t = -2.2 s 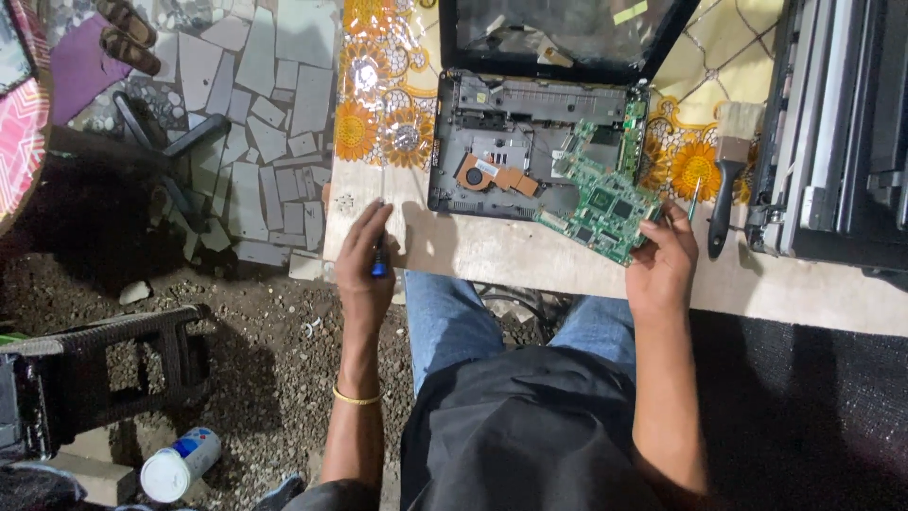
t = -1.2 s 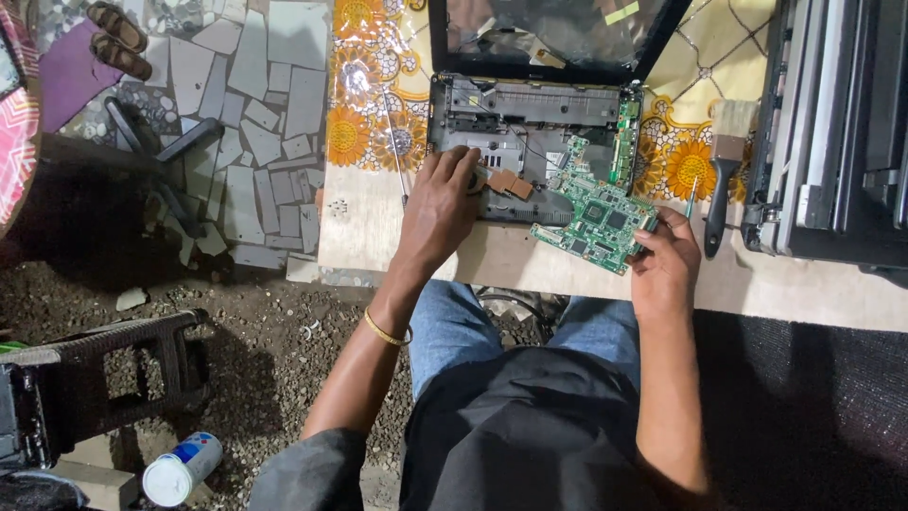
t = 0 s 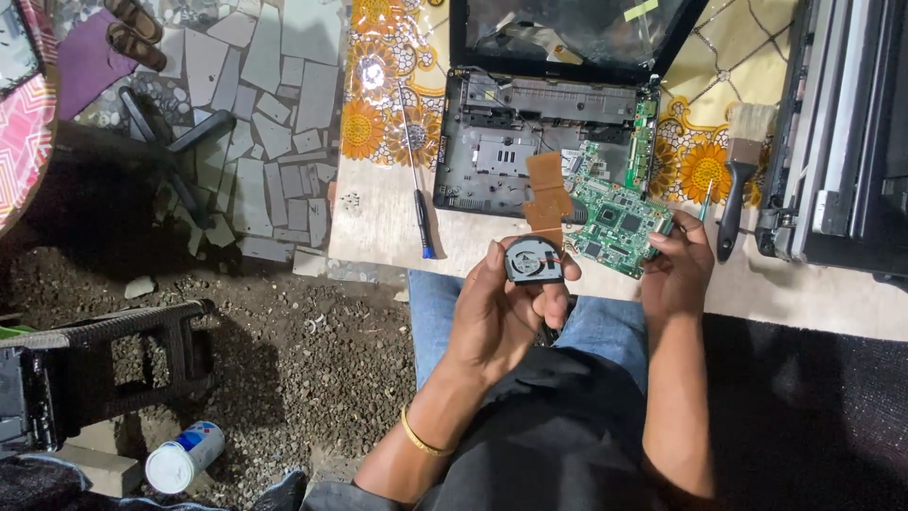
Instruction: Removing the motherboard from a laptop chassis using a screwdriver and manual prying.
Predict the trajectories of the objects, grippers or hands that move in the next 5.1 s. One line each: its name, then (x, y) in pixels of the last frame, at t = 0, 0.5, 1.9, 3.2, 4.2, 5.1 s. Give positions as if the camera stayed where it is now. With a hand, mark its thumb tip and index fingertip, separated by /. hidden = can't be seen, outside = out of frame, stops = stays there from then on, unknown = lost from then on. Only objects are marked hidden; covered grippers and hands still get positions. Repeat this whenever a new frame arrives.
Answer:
green laptop motherboard: (610, 220) (604, 212) (601, 210) (604, 216) (576, 201) (547, 172)
cooling fan with copper heatsink: (542, 231) (558, 250) (612, 307) (500, 173) (490, 175) (490, 175)
left hand: (498, 249)/(550, 248) (518, 274)/(570, 267) (588, 321)/(576, 277) (470, 182)/(477, 174) (530, 241)/(539, 221) (519, 207)/(519, 196)
right hand: (652, 233)/(671, 212) (636, 224)/(660, 206) (639, 224)/(659, 205) (645, 237)/(668, 214) (644, 219)/(667, 181) (591, 206)/(592, 180)

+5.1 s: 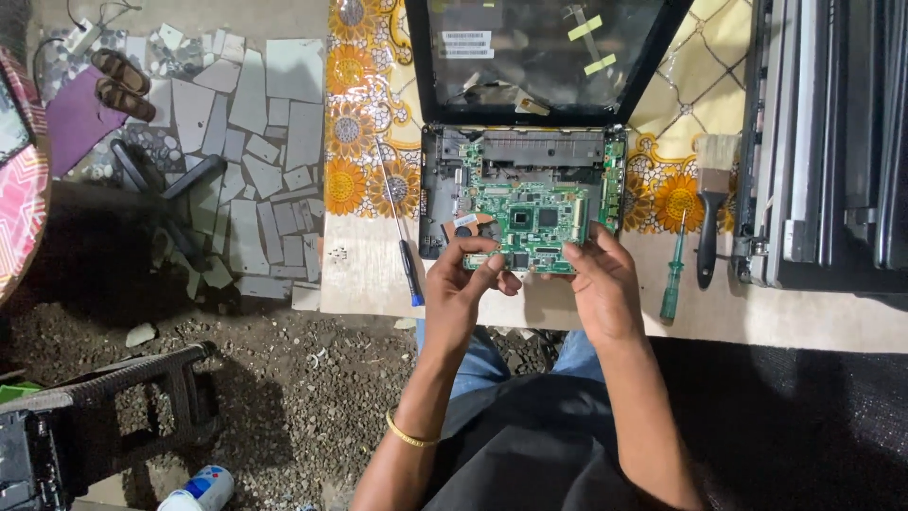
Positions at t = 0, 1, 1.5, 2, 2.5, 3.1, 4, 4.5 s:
green laptop motherboard: (524, 220) (522, 232) (524, 238) (522, 259) (534, 264) (538, 273) (566, 283) (559, 278)
left hand: (499, 258)/(499, 246) (498, 270)/(498, 254) (488, 275)/(497, 260) (514, 270)/(504, 265) (538, 271)/(520, 276) (537, 282)/(517, 286) (517, 283)/(521, 276) (511, 277)/(509, 265)
right hand: (569, 249)/(568, 223) (570, 250)/(572, 229) (571, 260)/(571, 244) (567, 284)/(568, 269) (571, 290)/(580, 281) (575, 300)/(585, 294) (603, 294)/(605, 284) (602, 301)/(604, 273)

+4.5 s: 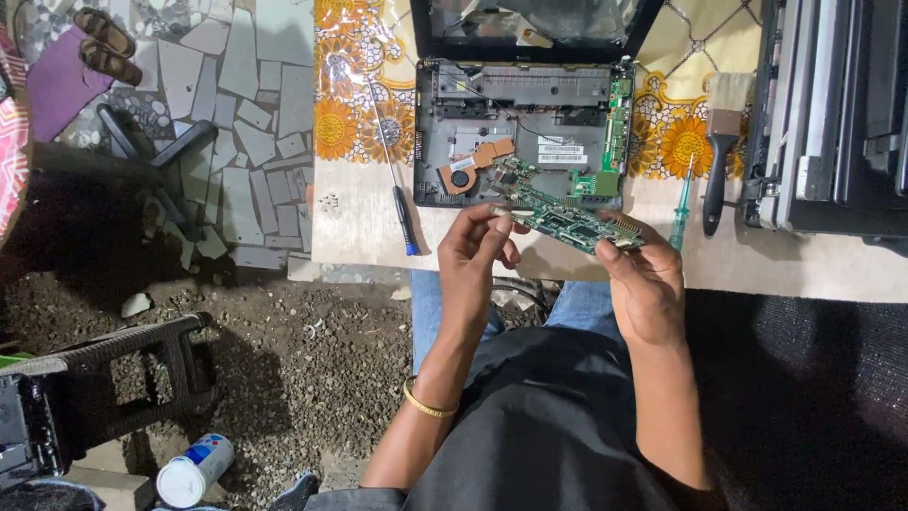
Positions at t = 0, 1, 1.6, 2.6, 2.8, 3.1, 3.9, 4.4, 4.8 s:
green laptop motherboard: (559, 221) (611, 245) (623, 225) (601, 217) (597, 220) (613, 219) (625, 200) (639, 176) (647, 177)
green translucent screwdriver: (681, 212) (682, 206) (504, 212) (504, 260) (515, 256) (520, 260) (473, 256) (506, 288) (519, 288)
left hand: (508, 218)/(507, 208) (614, 281)/(620, 261) (498, 262)/(499, 228) (501, 296)/(494, 251) (513, 293)/(509, 254) (516, 293)/(509, 256) (458, 286)/(471, 236) (484, 306)/(508, 276) (494, 302)/(521, 281)
right hand: (603, 247)/(606, 217) (614, 267)/(629, 225) (647, 258)/(653, 216) (606, 253)/(648, 208) (599, 255)/(637, 218) (620, 255)/(650, 202) (635, 238)/(664, 193) (647, 207)/(674, 155) (648, 211)/(690, 164)

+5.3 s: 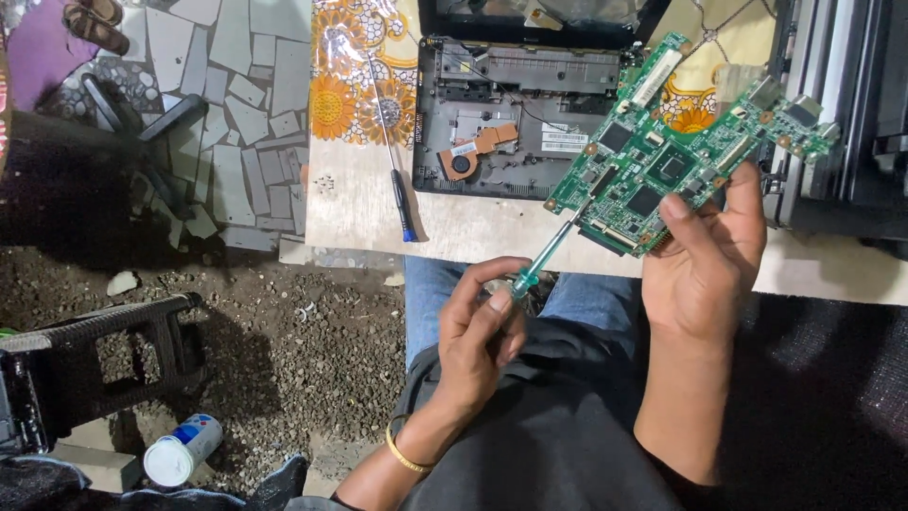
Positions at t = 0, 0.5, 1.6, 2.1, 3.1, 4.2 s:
green laptop motherboard: (671, 168) (668, 159) (661, 164) (641, 171) (639, 161) (660, 155)
right hand: (669, 203)/(716, 141) (662, 196)/(714, 138) (659, 201)/(711, 138) (643, 206)/(686, 162) (642, 193)/(673, 146) (655, 193)/(724, 129)

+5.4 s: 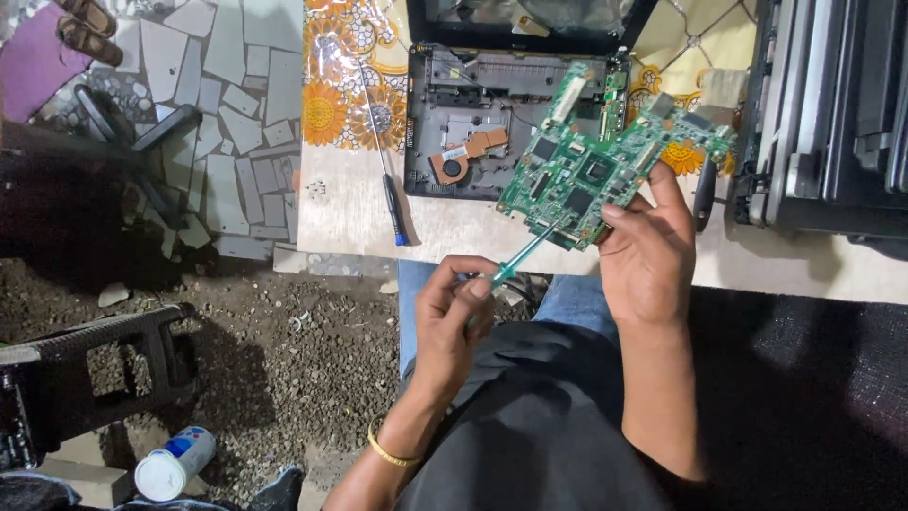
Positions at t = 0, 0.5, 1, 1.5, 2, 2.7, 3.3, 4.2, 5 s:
green laptop motherboard: (596, 170) (565, 206) (563, 225) (560, 220) (561, 230) (547, 251) (564, 286) (609, 253) (650, 217)
green translucent screwdriver: (505, 271) (520, 264) (523, 264) (513, 265) (511, 264) (443, 247) (530, 273) (533, 281) (540, 314)
left hand: (486, 280)/(497, 268) (498, 275)/(509, 260) (502, 276)/(509, 259) (488, 274)/(505, 266) (496, 268)/(501, 256) (439, 268)/(447, 243) (519, 303)/(524, 277) (538, 301)/(536, 270) (540, 329)/(537, 318)
right hand: (610, 203)/(634, 155) (595, 237)/(601, 192) (599, 240)/(594, 201) (591, 237)/(591, 205) (589, 240)/(588, 201) (561, 252)/(572, 205) (552, 243)/(553, 237) (615, 205)/(559, 177) (707, 158)/(614, 139)

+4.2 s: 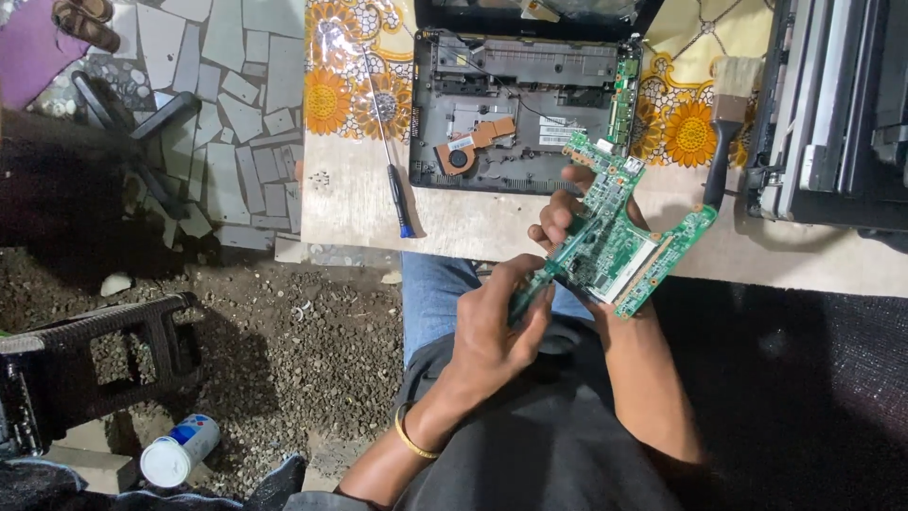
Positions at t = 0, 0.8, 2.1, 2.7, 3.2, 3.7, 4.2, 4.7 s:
green laptop motherboard: (619, 247) (662, 210) (684, 211) (679, 213) (671, 215) (676, 218) (665, 244) (662, 247)
green translucent screwdriver: (542, 275) (549, 309) (555, 308) (550, 307) (551, 306) (531, 296) (546, 319) (542, 309)
left hand: (547, 296)/(545, 264) (550, 324)/(546, 313) (553, 324)/(550, 301) (550, 324)/(547, 304) (549, 323)/(547, 301) (526, 312)/(523, 293) (539, 333)/(540, 318) (533, 320)/(535, 306)
right hand: (626, 197)/(568, 168) (723, 149)/(627, 130) (707, 173)/(650, 134) (691, 169)/(630, 135) (688, 163)/(625, 139) (692, 167)/(632, 142) (680, 223)/(607, 189) (682, 218)/(601, 196)

